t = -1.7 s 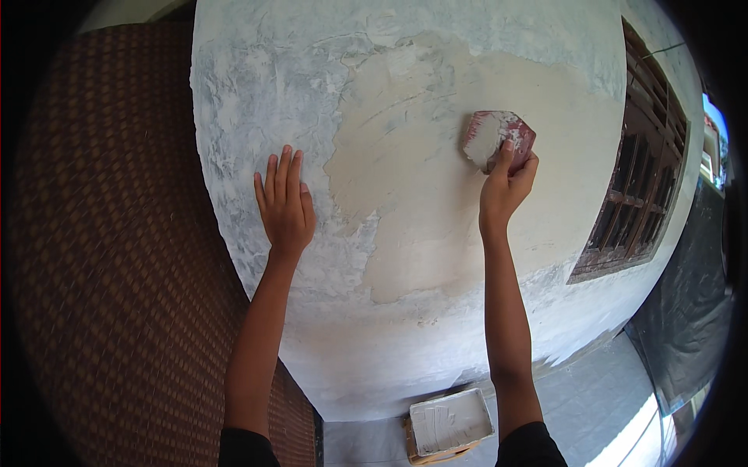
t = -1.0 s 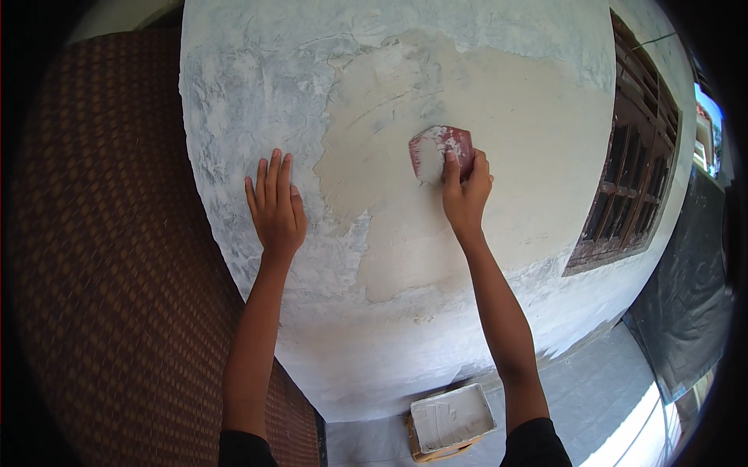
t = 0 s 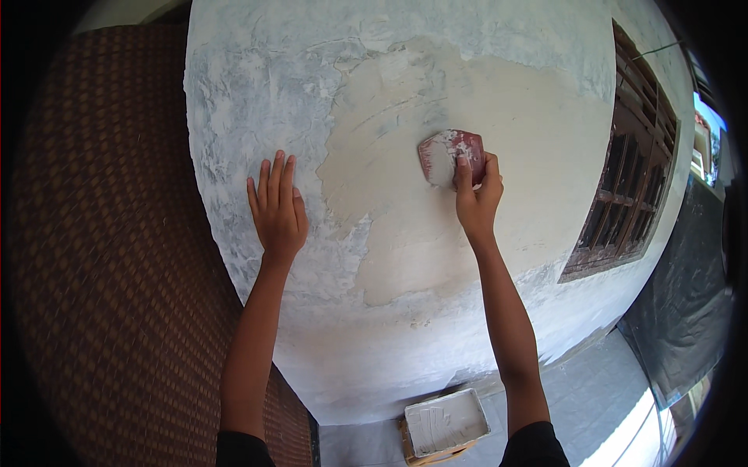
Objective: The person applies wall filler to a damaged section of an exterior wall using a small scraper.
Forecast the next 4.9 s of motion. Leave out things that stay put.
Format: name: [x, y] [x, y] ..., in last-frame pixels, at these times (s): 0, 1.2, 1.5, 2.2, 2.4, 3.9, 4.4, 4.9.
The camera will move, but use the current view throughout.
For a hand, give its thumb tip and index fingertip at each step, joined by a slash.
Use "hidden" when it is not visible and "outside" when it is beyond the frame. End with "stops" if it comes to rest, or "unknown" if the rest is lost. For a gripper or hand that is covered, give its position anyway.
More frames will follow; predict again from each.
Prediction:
red plastic filler scraper: [450, 158] [394, 129] [468, 112] [418, 141] [488, 124] [365, 197] [458, 148] [440, 166]
right hand: [460, 160]/[468, 158] [404, 132]/[414, 127] [482, 112]/[478, 117] [429, 143]/[438, 137] [493, 126]/[493, 129] [378, 195]/[385, 179] [465, 151]/[470, 150] [448, 169]/[451, 166]

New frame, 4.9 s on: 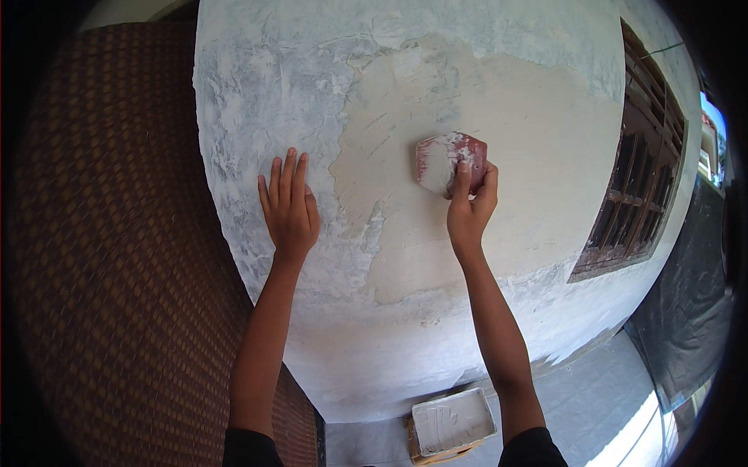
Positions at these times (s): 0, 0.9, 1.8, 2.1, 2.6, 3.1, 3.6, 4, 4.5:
red plastic filler scraper: [450, 163] [400, 206] [422, 197] [446, 187] [450, 187] [405, 188] [442, 139] [466, 139] [489, 137]
right hand: [458, 167]/[461, 164] [414, 210]/[420, 201] [424, 204]/[432, 197] [454, 192]/[459, 190] [460, 189]/[463, 187] [414, 193]/[422, 180] [454, 141]/[462, 136] [477, 141]/[484, 137] [499, 140]/[497, 140]

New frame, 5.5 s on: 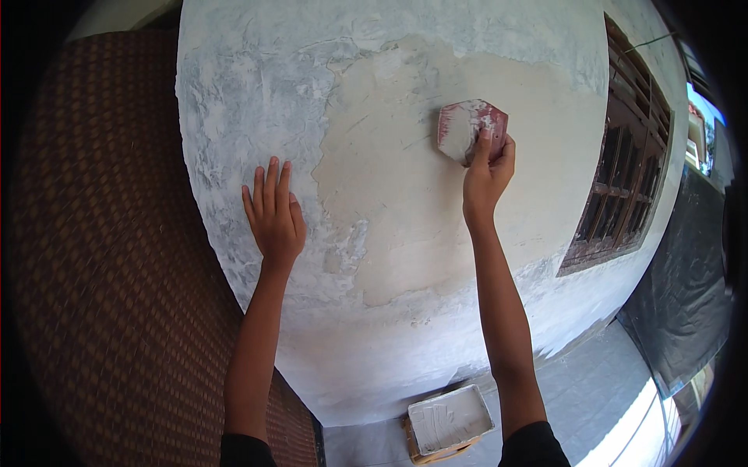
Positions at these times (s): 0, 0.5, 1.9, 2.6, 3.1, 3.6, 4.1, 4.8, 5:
red plastic filler scraper: [472, 131] [441, 144] [470, 143] [510, 148] [416, 161] [464, 141] [460, 135] [476, 124] [345, 162]
right hand: [485, 131]/[482, 131] [460, 143]/[464, 141] [482, 142]/[486, 142] [504, 147]/[503, 147] [430, 160]/[435, 152] [481, 144]/[479, 142] [472, 134]/[474, 133] [486, 124]/[486, 127] [353, 167]/[356, 149]

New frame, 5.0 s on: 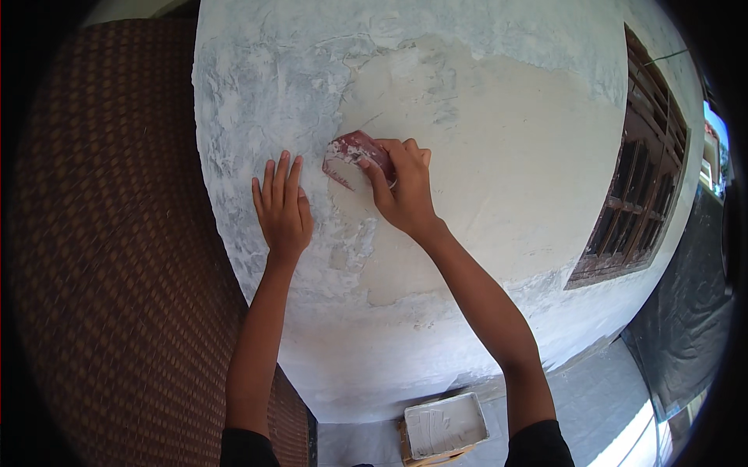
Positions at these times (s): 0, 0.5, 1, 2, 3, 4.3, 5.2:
red plastic filler scraper: [358, 160] [403, 115] [411, 120] [478, 119] [482, 122] [438, 146] [485, 134]
right hand: [366, 165]/[370, 148] [415, 113]/[428, 105] [422, 121]/[431, 114] [491, 120]/[490, 120] [497, 123]/[495, 122] [447, 148]/[458, 137] [499, 135]/[500, 132]

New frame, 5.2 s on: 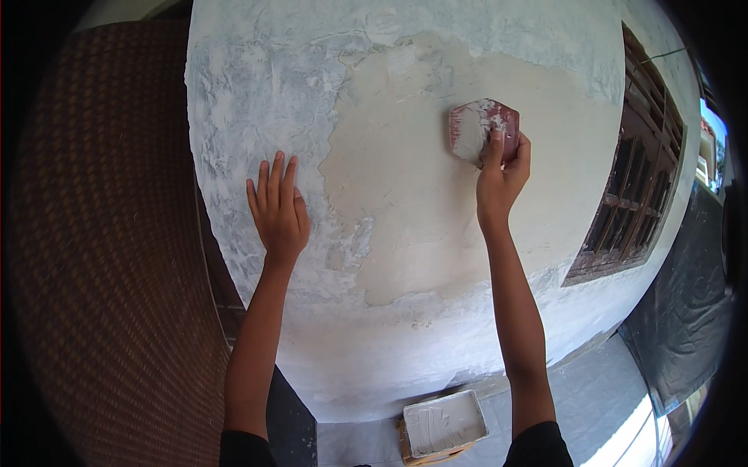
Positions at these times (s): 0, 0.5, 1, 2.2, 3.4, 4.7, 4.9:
red plastic filler scraper: [483, 131] [502, 110] [361, 145] [357, 147] [480, 101] [469, 124] [504, 118]
right hand: [497, 131]/[497, 129] [513, 109]/[516, 111] [371, 150]/[374, 134] [364, 154]/[373, 137] [492, 100]/[492, 104] [494, 120]/[496, 121] [515, 118]/[514, 121]

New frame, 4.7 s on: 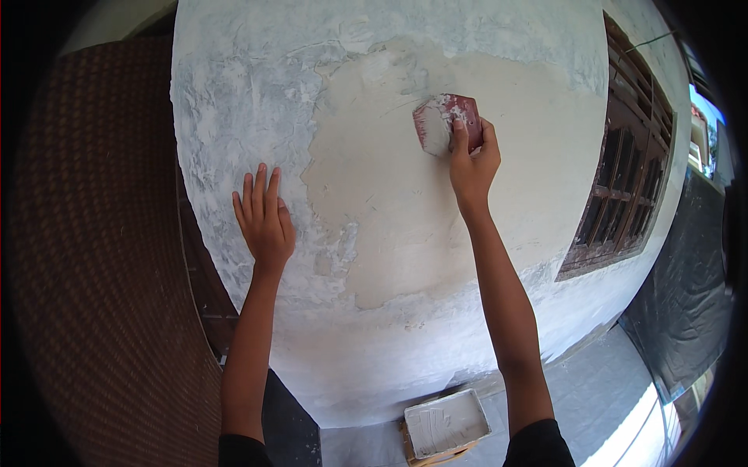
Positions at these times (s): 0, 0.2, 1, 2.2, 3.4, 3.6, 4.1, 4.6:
red plastic filler scraper: [446, 124] [482, 116] [432, 97] [362, 179] [385, 172] [385, 166] [359, 163] [320, 196]
right hand: [471, 118]/[474, 119] [492, 114]/[492, 118] [433, 100]/[441, 98] [371, 181]/[385, 169] [393, 175]/[403, 169] [395, 171]/[406, 166] [372, 167]/[387, 157] [337, 197]/[348, 182]

